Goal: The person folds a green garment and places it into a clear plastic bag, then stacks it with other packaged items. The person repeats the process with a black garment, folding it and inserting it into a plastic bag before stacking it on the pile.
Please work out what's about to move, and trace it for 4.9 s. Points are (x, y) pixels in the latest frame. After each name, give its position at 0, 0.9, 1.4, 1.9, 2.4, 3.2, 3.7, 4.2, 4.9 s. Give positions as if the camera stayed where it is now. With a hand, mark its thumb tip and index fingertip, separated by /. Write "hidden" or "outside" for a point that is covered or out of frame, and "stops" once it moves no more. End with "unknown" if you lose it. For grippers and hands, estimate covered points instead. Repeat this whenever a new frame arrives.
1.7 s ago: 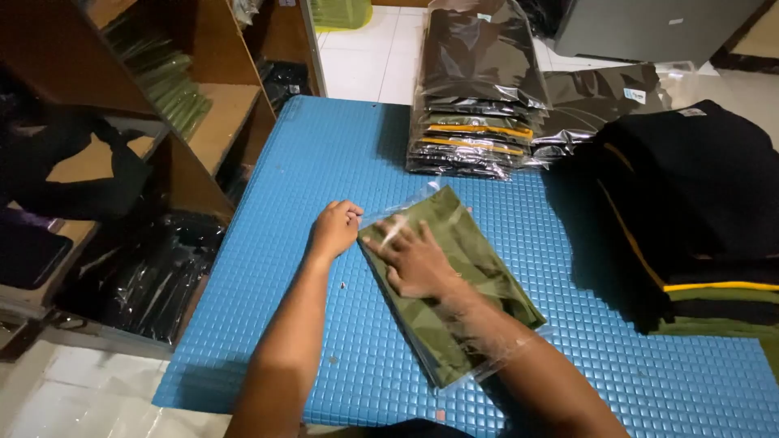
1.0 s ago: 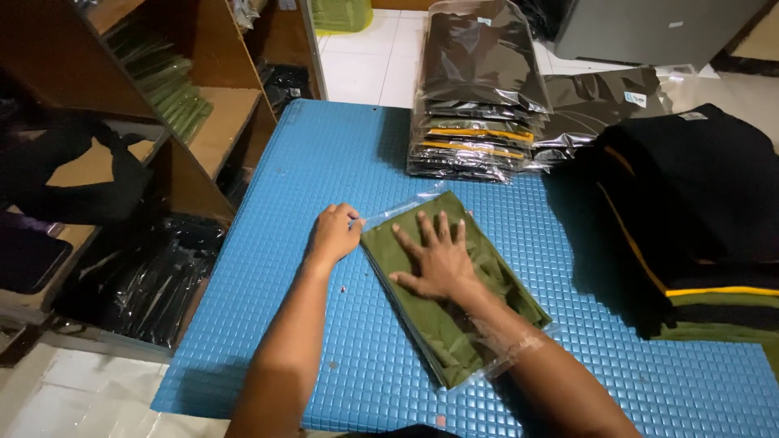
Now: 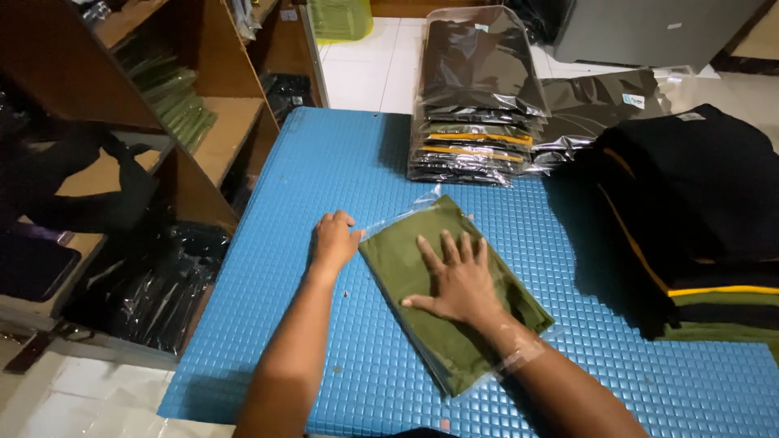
folded green garment: (455, 292) (430, 261) (401, 254) (376, 255) (381, 253) (387, 250) (384, 253) (375, 255) (365, 257)
clear plastic bag: (455, 290) (430, 264) (401, 259) (376, 258) (381, 255) (387, 250) (384, 254) (376, 260) (368, 265)
left hand: (361, 233)/(351, 223) (379, 241)/(371, 223) (381, 329)/(353, 343) (383, 384)/(360, 339) (386, 383)/(356, 333) (404, 365)/(368, 324) (399, 369)/(371, 326) (391, 387)/(361, 333) (389, 386)/(359, 336)
right hand: (403, 306)/(417, 238) (387, 313)/(414, 240) (352, 317)/(376, 250) (337, 314)/(348, 254) (369, 328)/(355, 282) (375, 314)/(369, 266) (366, 314)/(359, 268) (355, 320)/(342, 276) (346, 310)/(337, 268)

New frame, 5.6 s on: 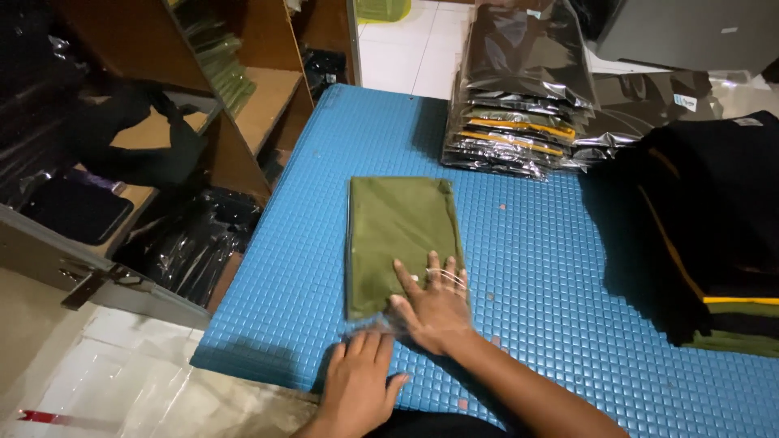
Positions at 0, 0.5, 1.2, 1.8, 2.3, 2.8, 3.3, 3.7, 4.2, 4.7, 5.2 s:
folded green garment: (404, 246) (429, 270) (431, 270) (429, 269) (430, 269) (430, 267) (432, 268) (434, 272) stops
clear plastic bag: (404, 253) (433, 279) (434, 279) (433, 277) (434, 277) (434, 275) (435, 277) (438, 280) stops
left hand: (408, 376)/(389, 335) (409, 272)/(387, 231) (407, 268)/(372, 226) (408, 266)/(373, 227) (410, 267)/(371, 226) (409, 267)/(370, 226) (409, 265)/(372, 227) (375, 235)/(369, 215) (403, 220)/(405, 204) (428, 228)/(427, 204) (427, 224)/(429, 204)
right hand: (393, 294)/(396, 260) (441, 325)/(433, 288) (416, 265)/(435, 232) (406, 217)/(430, 195) (405, 220)/(428, 190) (396, 221)/(421, 191) (399, 259)/(433, 209) (397, 295)/(403, 235) (405, 305)/(385, 278) (401, 323)/(441, 243) (401, 328)/(387, 290)

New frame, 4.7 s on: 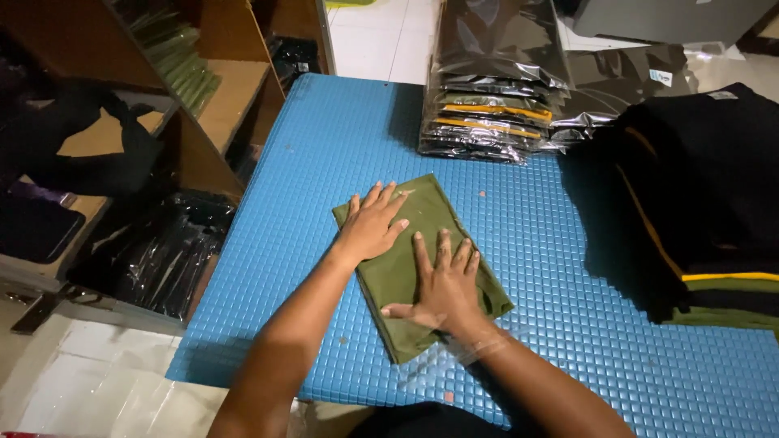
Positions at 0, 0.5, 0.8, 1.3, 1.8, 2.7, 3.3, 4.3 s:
folded green garment: (420, 265) (420, 267) (420, 267) (419, 265) (420, 268) (432, 271) (420, 273) (429, 302)
clear plastic bag: (424, 274) (423, 275) (424, 276) (422, 274) (423, 276) (445, 271) (431, 271) (434, 294)
left hand: (407, 220)/(405, 194) (406, 215)/(407, 194) (406, 218)/(408, 195) (406, 218)/(406, 193) (408, 219)/(405, 187) (409, 270)/(395, 224) (398, 279)/(365, 232) (423, 285)/(388, 299)
right hand: (383, 319)/(420, 235) (382, 325)/(367, 286) (383, 322)/(368, 296) (385, 331)/(371, 313) (408, 347)/(433, 265) (402, 255)/(394, 226) (437, 243)/(455, 203) (545, 250)/(551, 242)

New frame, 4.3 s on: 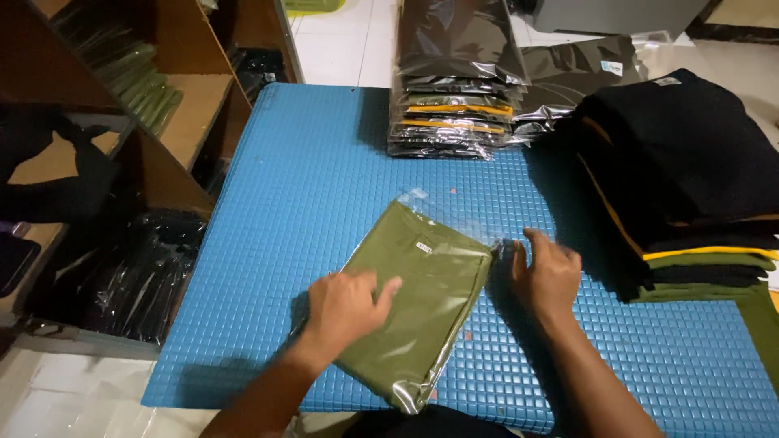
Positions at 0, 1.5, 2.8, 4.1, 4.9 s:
folded green garment: (408, 302) (428, 287) (429, 287) (461, 44) (459, 21)
clear plastic bag: (413, 293) (428, 280) (430, 280) (462, 38) (460, 15)
left hand: (401, 285)/(368, 303) (407, 245)/(381, 213) (384, 285)/(368, 272) (404, 69)/(394, 67) (402, 53)/(404, 40)
right hand: (518, 242)/(523, 233) (475, 243)/(496, 216) (468, 293)/(503, 260) (498, 88)/(509, 67) (510, 53)/(521, 32)

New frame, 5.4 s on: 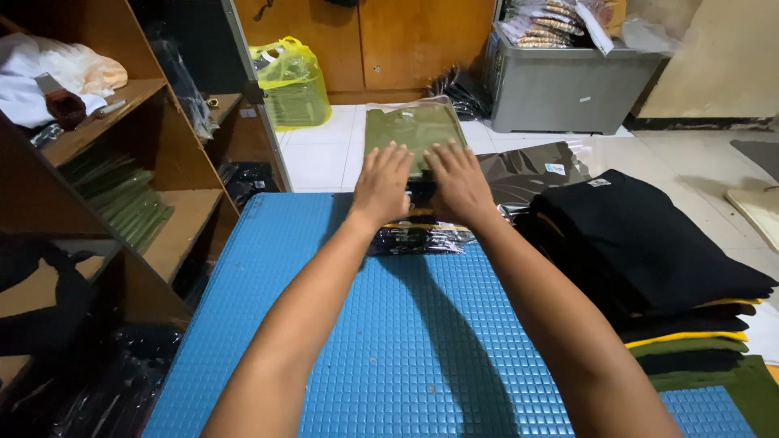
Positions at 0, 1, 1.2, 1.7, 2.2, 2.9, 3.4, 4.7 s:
folded green garment: (414, 141) (418, 147) (419, 146) (419, 163) stops
clear plastic bag: (414, 139) (418, 143) (419, 143) (418, 164) stops
left hand: (400, 192)/(411, 156) (392, 184)/(392, 174) (391, 181)/(390, 175) (385, 207)/(388, 172) (375, 404)/(368, 357) outside outside outside
right hand: (437, 184)/(422, 154) (467, 185)/(467, 181) (473, 184)/(470, 180) (484, 202)/(484, 183) (463, 348)/(467, 324) outside outside (315, 402)/(296, 412)

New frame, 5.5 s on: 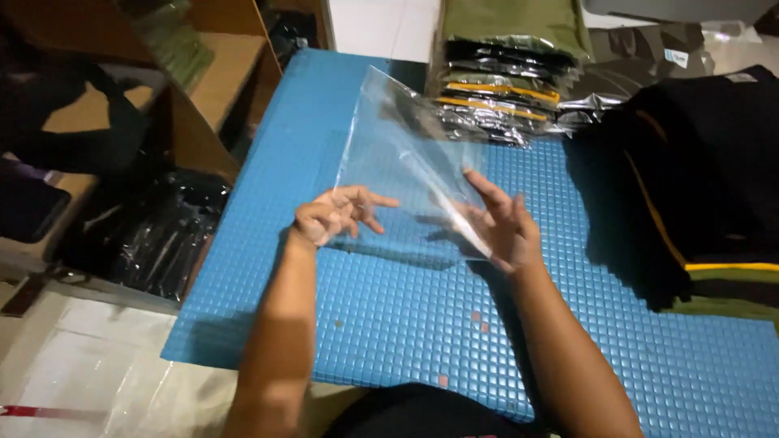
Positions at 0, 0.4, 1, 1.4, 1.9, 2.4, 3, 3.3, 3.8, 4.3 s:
clear plastic bag: (408, 176) (399, 210) (365, 198) (360, 230) (366, 246) (388, 195) (381, 180) (382, 182) (391, 215) (402, 216)
left hand: (336, 221)/(367, 213) (352, 190)/(370, 180) (319, 201)/(311, 177) (389, 193)/(377, 158) (354, 166)/(340, 138) (446, 287)/(419, 219) (405, 242)/(406, 242) (407, 236)/(403, 235) (386, 256)/(384, 248) (293, 198)/(382, 195)
right hand: (520, 199)/(467, 174) (488, 189)/(480, 173) (435, 243)/(427, 218) (440, 254)/(423, 237) (454, 264)/(438, 249) (465, 235)/(449, 217) (474, 205)/(477, 205) (427, 241)/(428, 223) (434, 213)/(420, 220) (451, 237)/(458, 188)

